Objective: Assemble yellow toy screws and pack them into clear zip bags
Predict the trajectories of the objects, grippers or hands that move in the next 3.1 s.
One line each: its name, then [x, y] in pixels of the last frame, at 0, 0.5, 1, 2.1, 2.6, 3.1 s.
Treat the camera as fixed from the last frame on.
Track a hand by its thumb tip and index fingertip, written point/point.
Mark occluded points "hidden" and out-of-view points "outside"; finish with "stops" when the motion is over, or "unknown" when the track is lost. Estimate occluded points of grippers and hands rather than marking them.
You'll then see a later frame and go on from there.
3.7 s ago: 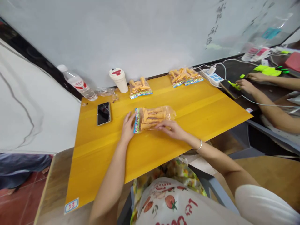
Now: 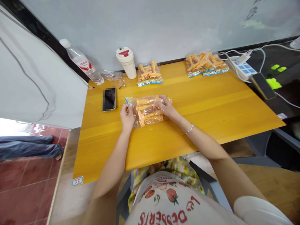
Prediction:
clear zip bag with colorful header: [148, 111] [146, 110] [148, 110] [143, 112] [140, 114] hidden
left hand: [131, 104]/[131, 110] [127, 102]/[127, 109] [132, 104]/[132, 109] [124, 102]/[124, 108] [122, 101]/[120, 108] unknown
right hand: [155, 101]/[156, 97] [155, 101]/[155, 99] [155, 101]/[156, 100] [159, 102]/[159, 95] [160, 100]/[159, 97] [164, 99]/[162, 96]

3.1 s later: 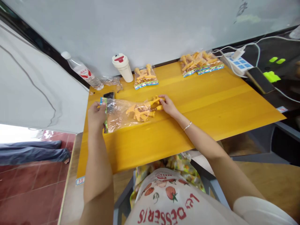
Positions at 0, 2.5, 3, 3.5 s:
clear zip bag with colorful header: hidden [152, 74] [155, 80] [155, 80]
right hand: [160, 100]/[158, 97] [162, 97]/[161, 93] [162, 96]/[162, 93] [164, 94]/[164, 90]

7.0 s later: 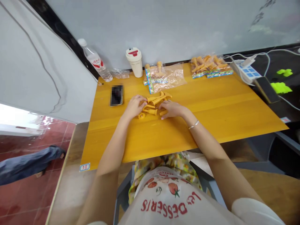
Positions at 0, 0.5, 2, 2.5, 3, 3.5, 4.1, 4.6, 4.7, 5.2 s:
yellow T-handled screw: [165, 96] [165, 96] [165, 96] [165, 96] [165, 96] [165, 96] [165, 96] [164, 103] stops
yellow T-handled screw: [149, 106] [149, 106] [149, 106] [151, 107] [151, 112] [149, 114] [166, 110] stops
yellow T-handled screw: [141, 109] [141, 109] [154, 130] [170, 126] stops
yellow T-handled screw: [135, 110] [137, 112] [155, 135] [167, 130] stops
yellow screw sleeve: [163, 112] hidden [165, 111] [161, 113] [165, 102] [161, 105] [174, 91] [172, 93] [170, 93] [146, 101]
yellow screw sleeve: [142, 115] [138, 121] hidden [154, 133] stops
left hand: [146, 104]/[147, 103] [138, 121]/[142, 108] [145, 139]/[150, 131] [152, 120]/[153, 112] [143, 116]/[151, 115] [150, 119]/[149, 117] [163, 100]/[161, 99] [156, 106]/[157, 101] [158, 105]/[158, 100] [147, 105]/[148, 99]
right hand: [162, 118]/[159, 111] [159, 107]/[157, 105] [163, 114]/[161, 111] [159, 116]/[157, 112] [164, 104]/[161, 99] [161, 107]/[159, 103] [172, 92]/[172, 89] [169, 94]/[169, 90] [168, 94]/[168, 90] [161, 104]/[160, 102]

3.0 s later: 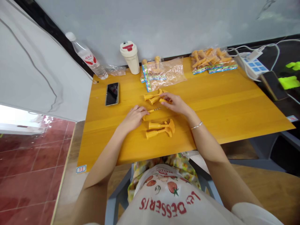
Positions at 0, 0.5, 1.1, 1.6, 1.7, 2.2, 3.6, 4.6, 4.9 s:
yellow T-handled screw: [162, 95] [162, 95] [162, 95] [162, 102] [163, 103] [160, 102] [162, 100] [157, 103] [156, 103]
yellow T-handled screw: [148, 112] [145, 116] [162, 111] [162, 111] [162, 111] [162, 111] [158, 110] [160, 112] [160, 112]
yellow screw sleeve: [163, 101] [159, 104] [172, 89] [170, 91] [168, 91] [142, 101] [131, 106] [128, 105] [128, 105]
yellow screw sleeve: [154, 100] [154, 100] [154, 100] [154, 100] [154, 100] [154, 100] [154, 100] [146, 106] [139, 105]
left hand: [140, 116]/[149, 114] [147, 119]/[146, 117] [161, 99]/[158, 97] [154, 105]/[155, 99] [155, 104]/[156, 99] [143, 104]/[145, 98] [131, 109]/[134, 103] [146, 108]/[148, 104] [141, 105]/[141, 104]
right hand: [161, 103]/[159, 98] [159, 106]/[157, 102] [170, 89]/[170, 86] [167, 92]/[168, 87] [166, 92]/[167, 88] [158, 103]/[158, 101] [159, 109]/[158, 107] [153, 105]/[152, 99] [154, 102]/[153, 100]

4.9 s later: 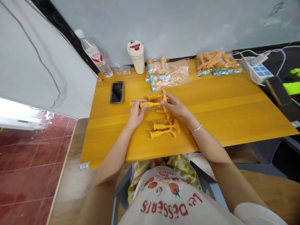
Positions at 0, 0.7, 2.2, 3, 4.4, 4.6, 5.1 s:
yellow T-handled screw: [161, 96] [161, 96] [160, 93] [158, 98] [166, 96] [166, 95] [165, 89]
yellow T-handled screw: [162, 103] [163, 103] [164, 105] [164, 105] [166, 105] [169, 103] [167, 96]
yellow T-handled screw: [164, 112] [164, 112] [164, 112] [164, 112] [164, 112] [164, 112] [169, 103]
yellow screw sleeve: [145, 104] hidden [132, 100] stops
yellow screw sleeve: [152, 98] [152, 98] [151, 97] [143, 96] [134, 95] stops
right hand: [160, 102]/[158, 100] [164, 103]/[163, 96] [164, 103]/[161, 97] [161, 102]/[158, 104] [172, 91]/[169, 86] stops

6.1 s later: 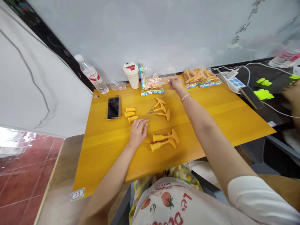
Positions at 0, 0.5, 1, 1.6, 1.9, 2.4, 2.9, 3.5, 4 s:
clear zip bag with colorful header: [157, 77] [164, 82] [169, 88] stops
yellow T-handled screw: [172, 136] [172, 136] [171, 136] [168, 132] [165, 126] [165, 123] stops
yellow T-handled screw: [169, 142] [169, 142] [169, 142] [169, 142] [169, 142] [169, 142] [169, 142] [165, 137] [166, 138]
yellow screw sleeve: [157, 138] [157, 138] [157, 137] [135, 134] [138, 123] stops
yellow screw sleeve: [155, 146] [155, 146] [155, 146] [155, 146] [155, 146] [155, 146] [157, 147] [141, 133] [141, 131]
left hand: [146, 125]/[149, 121] [145, 124]/[147, 121] [159, 139]/[159, 133] [138, 127]/[138, 130] [140, 125]/[139, 121] [140, 125]/[138, 120] [161, 151]/[161, 143] [142, 136]/[142, 131] [145, 135]/[142, 127]
right hand: [171, 79]/[170, 81] [173, 81]/[176, 76] [174, 128]/[172, 124] [171, 134]/[167, 134] [167, 125]/[167, 120] [168, 122]/[168, 115] [172, 133]/[171, 128] [172, 138]/[166, 140] [171, 136]/[162, 132]

